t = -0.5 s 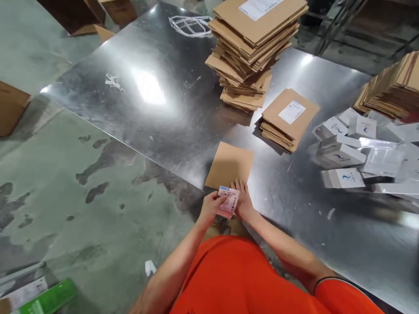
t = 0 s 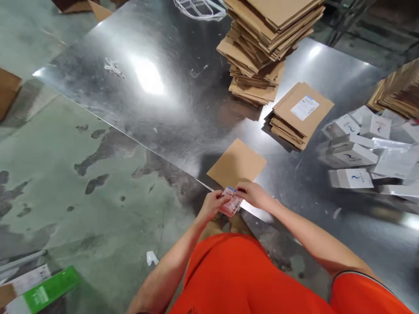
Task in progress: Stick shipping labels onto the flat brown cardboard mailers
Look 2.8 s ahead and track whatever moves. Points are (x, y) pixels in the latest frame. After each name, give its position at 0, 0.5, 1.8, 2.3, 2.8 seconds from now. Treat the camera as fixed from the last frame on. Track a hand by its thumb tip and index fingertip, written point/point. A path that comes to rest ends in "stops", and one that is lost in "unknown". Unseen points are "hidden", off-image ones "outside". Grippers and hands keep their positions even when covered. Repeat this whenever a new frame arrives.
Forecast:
flat brown cardboard mailer: (237, 166) (237, 166) (238, 166) (275, 132) (335, 99)
strip of shipping labels: (230, 202) (216, 191) (225, 194) (228, 195) (231, 196)
white shipping label: hidden (236, 166) (238, 164) (275, 126) (336, 96)
left hand: (229, 198)/(226, 202) (215, 191)/(211, 194) (217, 191)/(218, 195) unknown
right hand: (235, 191)/(239, 194) (241, 162)/(245, 156) (257, 170)/(263, 167) (296, 143)/(299, 138) (245, 174)/(246, 166)

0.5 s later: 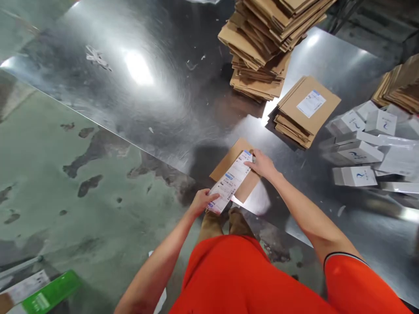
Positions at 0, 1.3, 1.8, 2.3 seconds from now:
flat brown cardboard mailer: (237, 168) (242, 167) (286, 133) (356, 97)
strip of shipping labels: (221, 194) (231, 197) (235, 200) (240, 203)
white shipping label: (240, 167) (242, 165) (286, 126) (357, 93)
right hand: (246, 163)/(250, 156) (264, 171)/(269, 167) (310, 145)/(312, 139) (255, 179)/(255, 170)

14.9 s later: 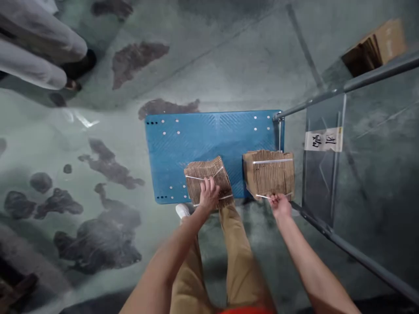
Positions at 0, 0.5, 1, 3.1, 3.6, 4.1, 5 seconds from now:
bundle of flat cardboard mailers: (269, 175) (260, 171) (257, 174) hidden hidden hidden hidden
white plastic strap: (272, 161) (267, 159) (263, 162) hidden hidden hidden hidden
left hand: (216, 197)/(217, 187) (219, 197)/(218, 190) (220, 199)/(220, 195) unknown
right hand: (274, 192)/(279, 196) (258, 187)/(263, 193) (255, 189)/(260, 195) unknown

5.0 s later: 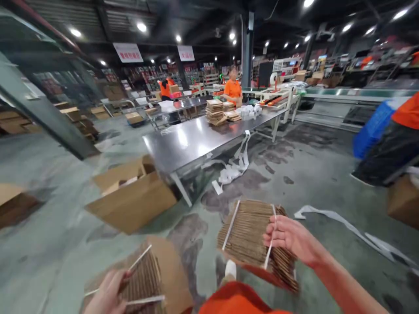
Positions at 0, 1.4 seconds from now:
bundle of flat cardboard mailers: (139, 281) (193, 136)
bundle of flat cardboard mailers: (257, 242) (221, 118)
white plastic strap: (231, 225) (216, 115)
left hand: (117, 299)/(127, 276) (194, 139)/(190, 140)
right hand: (273, 222)/(271, 221) (222, 120)/(223, 121)

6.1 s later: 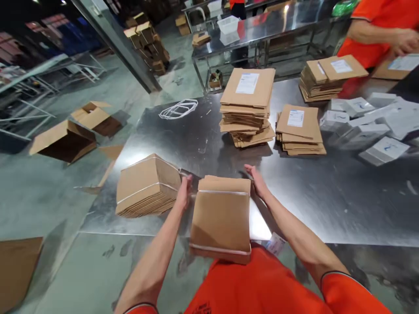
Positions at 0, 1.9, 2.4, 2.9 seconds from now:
bundle of flat cardboard mailers: (222, 218) (220, 204) (221, 205) (222, 213)
white plastic strap: (224, 192) hidden (234, 158) hidden
left hand: (182, 176)/(190, 173) (233, 210)/(241, 211) (234, 212)/(242, 213) (238, 227)/(241, 221)

